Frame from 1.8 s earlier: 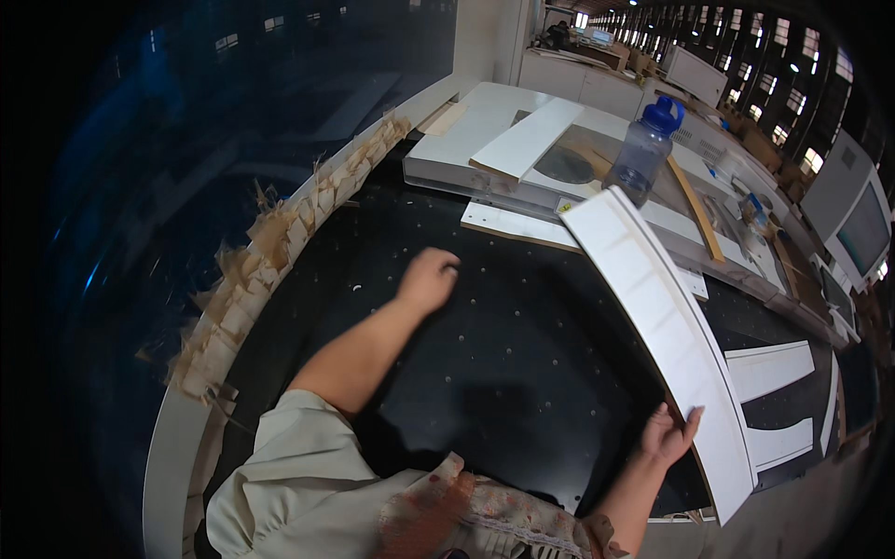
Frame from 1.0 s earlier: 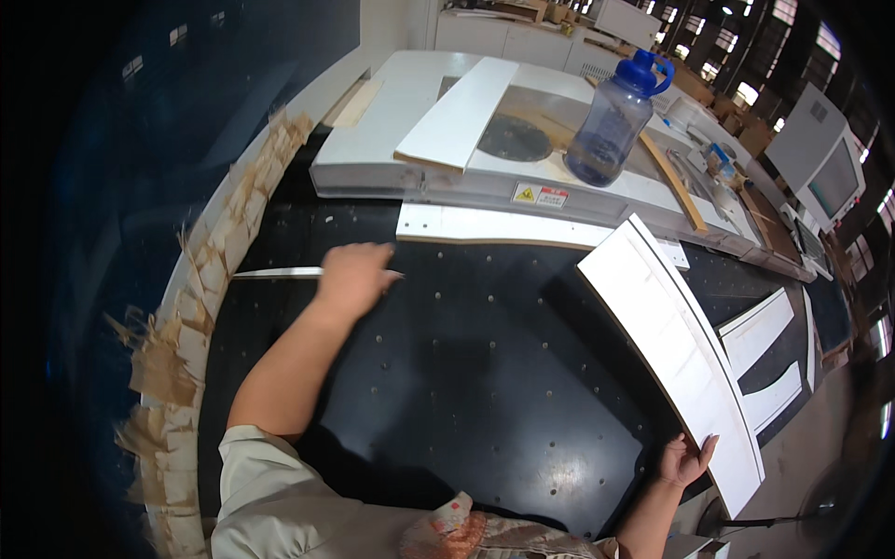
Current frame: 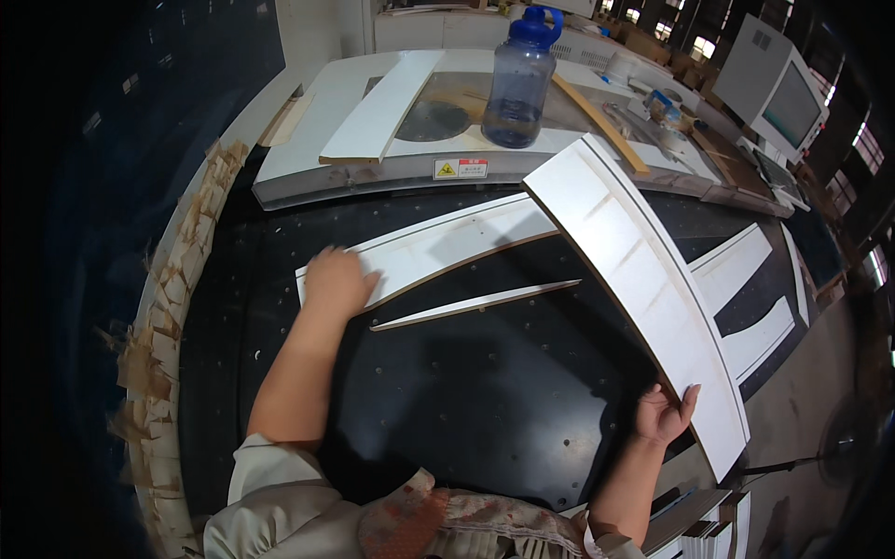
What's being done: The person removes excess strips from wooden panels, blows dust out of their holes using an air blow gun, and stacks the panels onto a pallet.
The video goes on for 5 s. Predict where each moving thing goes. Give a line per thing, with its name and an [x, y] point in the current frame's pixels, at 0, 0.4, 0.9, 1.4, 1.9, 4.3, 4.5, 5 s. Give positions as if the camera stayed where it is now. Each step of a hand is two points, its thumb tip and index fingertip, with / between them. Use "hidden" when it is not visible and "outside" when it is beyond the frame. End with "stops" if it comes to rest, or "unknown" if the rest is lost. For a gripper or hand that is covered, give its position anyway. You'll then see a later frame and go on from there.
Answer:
white curved panel with faint streaks: [646, 286] [641, 294] [515, 320] [407, 255] [698, 420] stops
white curved panel with drilled holes: [468, 235] [467, 250] [451, 387] [440, 393] [462, 390] [619, 411] stops
thin white offcut strip: [475, 303] [475, 303] hidden hidden hidden hidden hidden [516, 395]
left hand: [381, 276]/[356, 257] [417, 257]/[391, 239] [405, 372]/[383, 337] [406, 375]/[386, 343] [402, 352]/[386, 331] [470, 306]/[466, 275] [512, 435]/[519, 395] [473, 424]/[469, 390]
right hand: [698, 388]/[692, 365] [689, 382]/[683, 360] [593, 318]/[577, 313] [444, 240]/[434, 247] [648, 379]/[647, 359] [632, 426]/[647, 417] [623, 424]/[640, 410] [596, 439]/[611, 418]

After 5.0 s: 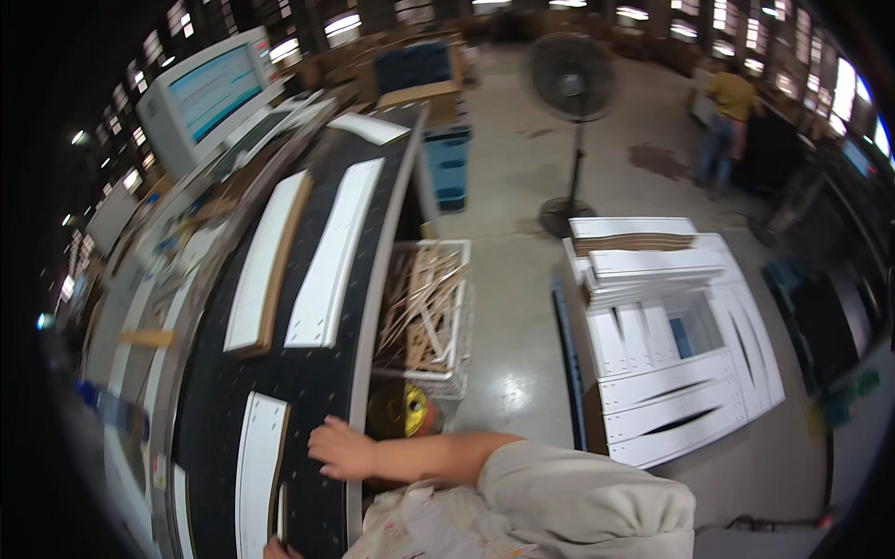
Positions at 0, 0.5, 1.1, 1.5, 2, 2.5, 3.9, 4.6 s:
thin white offcut strip: [282, 517] [313, 396] [502, 371] [496, 366] [434, 377] [381, 358] hidden hidden
left hand: [300, 551]/[276, 543] [349, 477]/[341, 456] [352, 470]/[323, 437] [347, 473]/[323, 443] [349, 472]/[325, 443] [348, 478]/[324, 446] [301, 490]/[266, 477] [340, 451]/[299, 431]
right hand: [326, 478]/[311, 460] [401, 413]/[396, 412] [502, 399]/[506, 404] [497, 390]/[500, 394] [446, 393]/[449, 398] [390, 359]/[398, 370] [347, 313]/[343, 279] [356, 346]/[352, 320]

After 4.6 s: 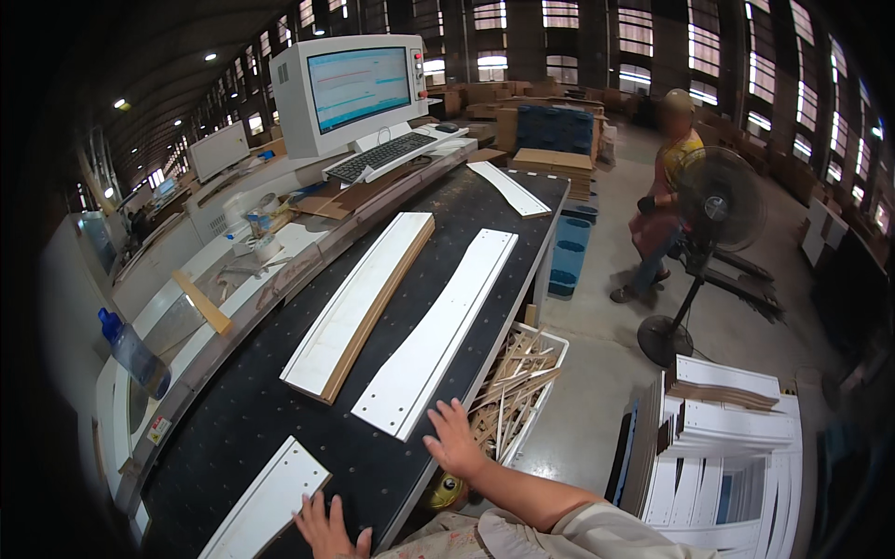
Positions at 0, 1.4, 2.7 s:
left hand: [368, 533]/[333, 499] [467, 352]/[426, 334] [468, 368]/[446, 352]
right hand: [429, 441]/[433, 413] [515, 271]/[501, 254] [505, 298]/[489, 307]

